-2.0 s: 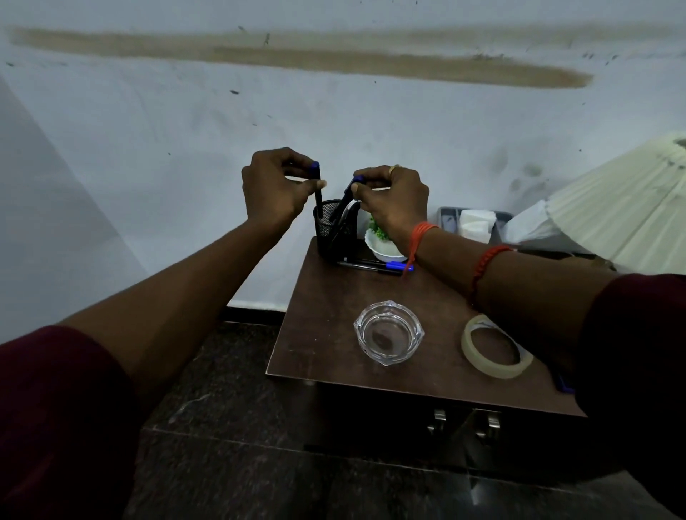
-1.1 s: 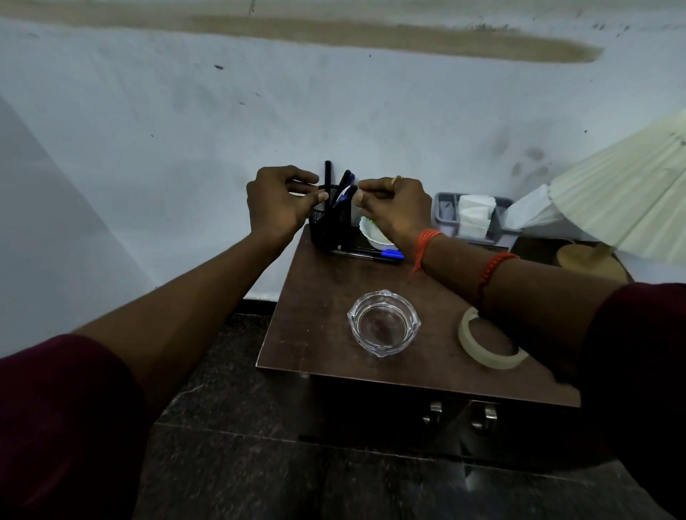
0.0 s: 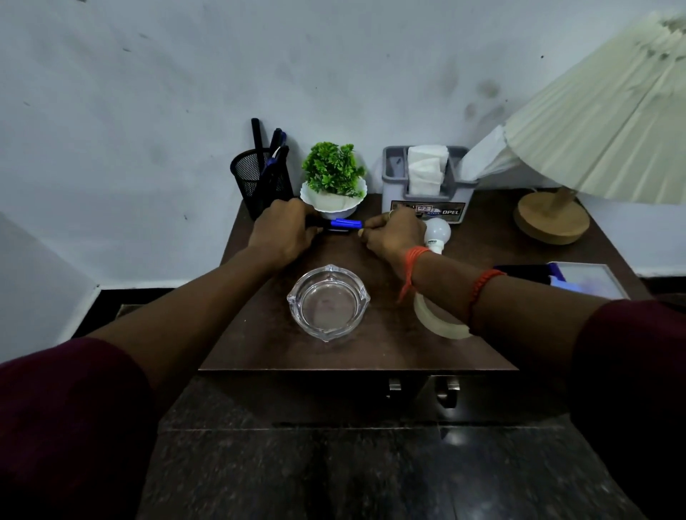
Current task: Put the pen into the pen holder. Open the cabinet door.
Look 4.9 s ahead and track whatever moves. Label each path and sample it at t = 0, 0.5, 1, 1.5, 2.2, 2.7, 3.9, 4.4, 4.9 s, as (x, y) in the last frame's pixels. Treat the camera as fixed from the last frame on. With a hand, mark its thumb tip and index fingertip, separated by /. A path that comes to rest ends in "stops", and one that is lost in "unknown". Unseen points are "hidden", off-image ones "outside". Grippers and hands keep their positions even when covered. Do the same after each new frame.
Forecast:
pair of blue and black pens: (325, 225) (317, 234) (310, 213) (267, 189) (248, 149) (258, 172) stops
left hand: (320, 228)/(323, 217) (316, 244)/(307, 231) (314, 221)/(310, 221) (265, 193)/(259, 188) (235, 151)/(242, 142) (246, 166)/(245, 155) (273, 236)/(270, 229) (301, 293)/(297, 278) (375, 423)/(380, 370)
right hand: (358, 231)/(361, 228) (352, 238)/(356, 238) (331, 226)/(334, 225) (267, 183)/(275, 173) (249, 140)/(245, 125) (256, 154)/(253, 149) (327, 212)/(324, 211) (390, 266)/(385, 271) (396, 409)/(383, 364)

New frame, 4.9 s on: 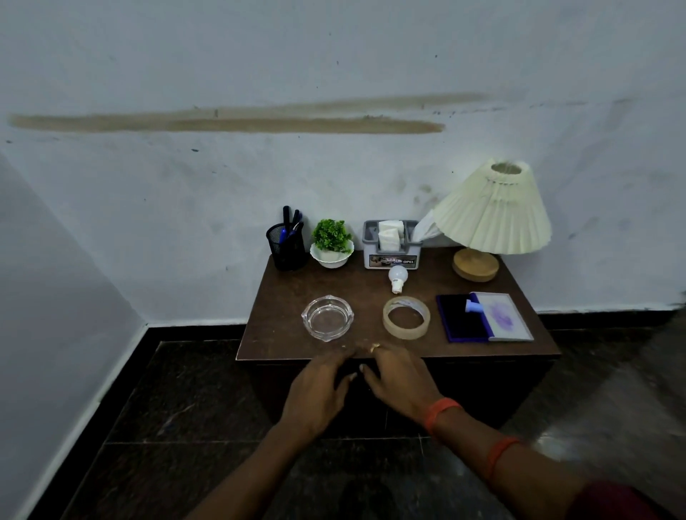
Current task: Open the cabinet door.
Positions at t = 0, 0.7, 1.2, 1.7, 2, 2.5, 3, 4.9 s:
left hand: (352, 375)/(355, 347) (343, 413)/(329, 361) (360, 395)/(346, 387) (378, 393)/(366, 385) (374, 408)/(367, 387) stops
right hand: (363, 365)/(358, 345) (448, 398)/(445, 357) (428, 408)/(441, 372) (410, 401)/(421, 379) (407, 399)/(417, 377) (403, 411)/(416, 381) (431, 437)/(430, 414) unknown

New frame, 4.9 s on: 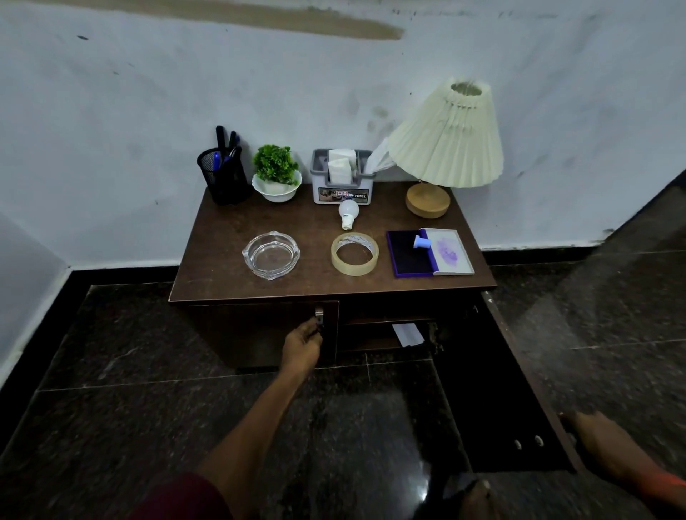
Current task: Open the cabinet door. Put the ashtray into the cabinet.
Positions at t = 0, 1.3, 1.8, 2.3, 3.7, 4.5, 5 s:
clear glass ashtray: (271, 254) (271, 254) (271, 254) (271, 254) (273, 254) (263, 315) (259, 349)

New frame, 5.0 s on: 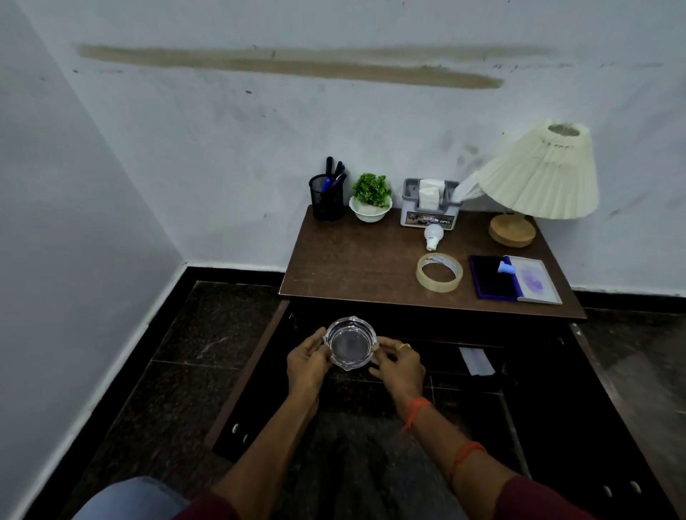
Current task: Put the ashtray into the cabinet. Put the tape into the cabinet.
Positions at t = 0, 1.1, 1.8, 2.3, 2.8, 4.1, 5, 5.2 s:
clear glass ashtray: (350, 343) (348, 319) stops
roll of tape: (439, 272) (439, 272) (439, 272) (439, 272) (439, 272) (434, 288) (407, 341) (398, 333)
left hand: (334, 351)/(327, 334) (330, 321)/(330, 317) (333, 318)/(334, 313) (369, 343)/(372, 318) (420, 332)/(421, 300) (419, 311)/(406, 279) (393, 362)/(379, 333) (384, 352)/(374, 327)
right hand: (374, 347)/(375, 342) (365, 330)/(367, 330) (351, 328)/(356, 325) (384, 340)/(391, 322) (457, 328)/(463, 310) (452, 295)/(455, 285) (423, 351)/(426, 339) (411, 342)/(412, 333)

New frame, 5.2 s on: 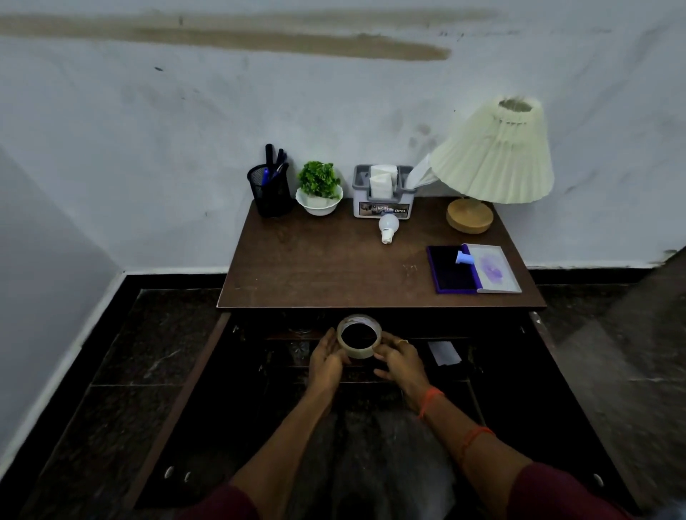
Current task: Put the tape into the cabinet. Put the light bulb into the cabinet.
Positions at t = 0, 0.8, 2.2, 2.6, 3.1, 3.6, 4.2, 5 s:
roll of tape: (359, 336) (357, 324) hidden (357, 320) stops
white light bulb: (388, 227) (388, 227) (388, 227) (388, 227) (388, 227) (388, 225) (404, 290) (416, 353)
left hand: (345, 359)/(333, 331) (344, 334)/(344, 328) (367, 297)/(358, 258) (369, 253)/(365, 222) (373, 225)/(385, 223) (375, 220)/(383, 217) (387, 292)/(391, 277) (398, 361)/(396, 343)
right hand: (374, 345)/(375, 333) (365, 330)/(367, 322) (391, 294)/(397, 261) (397, 258)/(404, 232) (409, 221)/(401, 228) (409, 213)/(393, 220) (431, 278)/(410, 281) (439, 349)/(421, 346)

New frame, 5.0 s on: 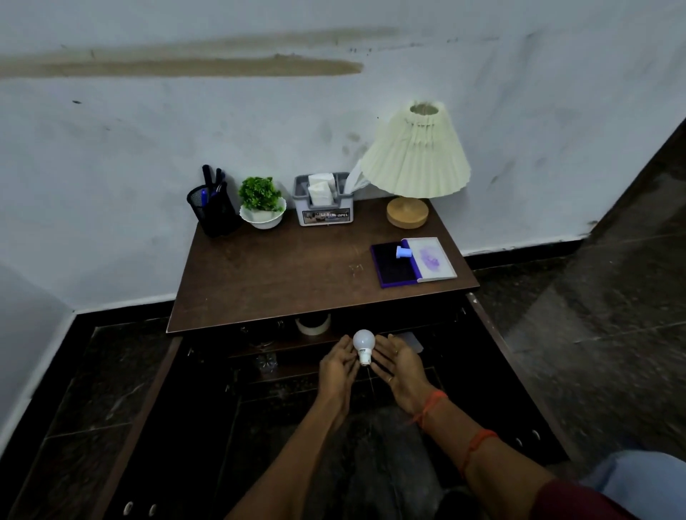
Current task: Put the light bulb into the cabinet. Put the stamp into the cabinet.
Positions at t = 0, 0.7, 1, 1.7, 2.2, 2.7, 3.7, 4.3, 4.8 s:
white light bulb: (364, 345) (354, 320) (354, 319) stops
small light blue stamp: (403, 252) (403, 252) (403, 252) (403, 252) (403, 252) (403, 252) (400, 253) (400, 266) (411, 319)
left hand: (350, 356)/(349, 340) (341, 317)/(349, 310) unknown
right hand: (385, 339)/(371, 339) (371, 314)/(362, 309) unknown

